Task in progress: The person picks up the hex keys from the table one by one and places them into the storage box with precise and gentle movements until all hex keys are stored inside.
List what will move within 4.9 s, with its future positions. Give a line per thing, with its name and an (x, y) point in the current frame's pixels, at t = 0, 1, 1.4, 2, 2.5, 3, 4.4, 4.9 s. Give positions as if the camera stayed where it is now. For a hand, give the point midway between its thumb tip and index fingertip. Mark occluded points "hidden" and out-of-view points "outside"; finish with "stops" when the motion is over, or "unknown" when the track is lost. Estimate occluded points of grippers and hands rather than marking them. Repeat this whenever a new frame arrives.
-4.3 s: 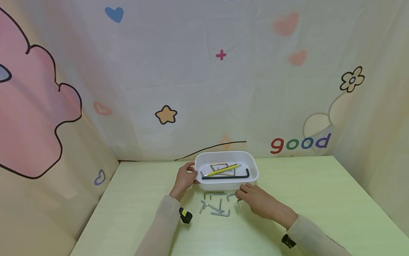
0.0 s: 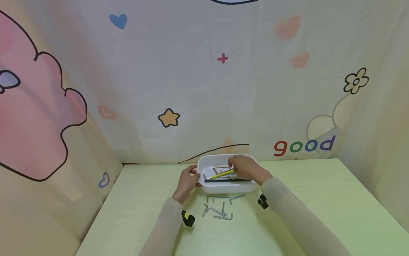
left hand: (202, 167) (202, 167) (202, 167) (202, 167) (202, 167) (202, 167) (214, 192) (221, 208)
right hand: (232, 166) (247, 165) (253, 164) stops

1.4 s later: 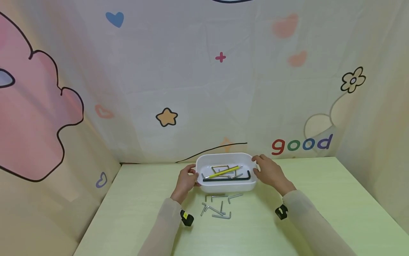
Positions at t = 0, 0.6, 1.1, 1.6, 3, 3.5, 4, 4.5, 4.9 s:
medium silver hex key: (222, 217) (222, 217) (222, 217) (222, 217) (222, 217) (222, 217) (226, 218) (225, 223) (227, 224)
left hand: (200, 167) (200, 167) (201, 167) (200, 166) (213, 191) (220, 207) (224, 213) stops

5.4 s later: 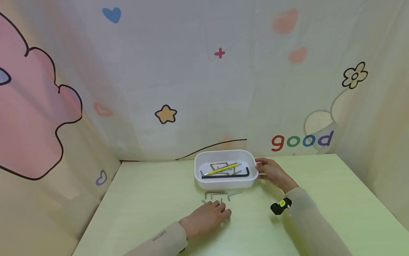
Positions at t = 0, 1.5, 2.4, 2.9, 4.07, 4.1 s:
medium silver hex key: (227, 218) (218, 178) (212, 168) (214, 167) hidden hidden
left hand: (225, 212) (215, 177) (215, 163) (217, 161) stops

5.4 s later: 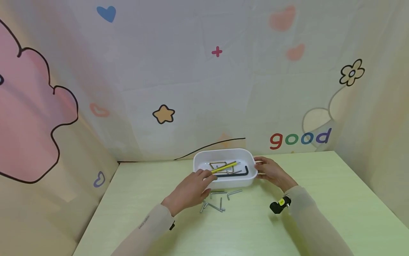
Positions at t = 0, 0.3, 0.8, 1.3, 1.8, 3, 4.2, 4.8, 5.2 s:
long silver hex key: (215, 207) (215, 207) (215, 207) (215, 207) (218, 210) (217, 210) (218, 195) (217, 184) (216, 174)
left hand: (215, 181) (217, 192) (217, 201) (217, 203) (216, 203) (215, 201) (214, 189) (215, 179) (215, 171)

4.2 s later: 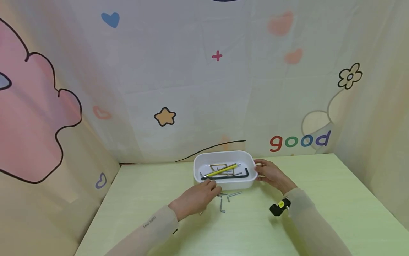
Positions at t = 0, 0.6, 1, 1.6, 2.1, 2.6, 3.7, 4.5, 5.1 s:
long silver hex key: (219, 196) (217, 185) (216, 175) (220, 166) (222, 159) (220, 160) (218, 163) hidden hidden
left hand: (214, 190) (215, 180) (215, 173) (218, 164) (220, 159) (220, 160) (222, 158) (219, 164) (216, 174)

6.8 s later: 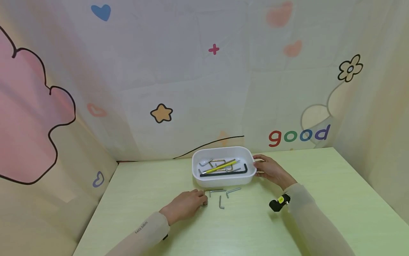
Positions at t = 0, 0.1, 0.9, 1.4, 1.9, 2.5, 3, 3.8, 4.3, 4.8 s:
short silver hex key: (204, 206) (204, 205) (206, 205) (206, 202) (204, 194) hidden hidden (211, 165) stops
left hand: (205, 200) (206, 200) (205, 199) (205, 196) (203, 190) (205, 179) (207, 171) (210, 160) stops

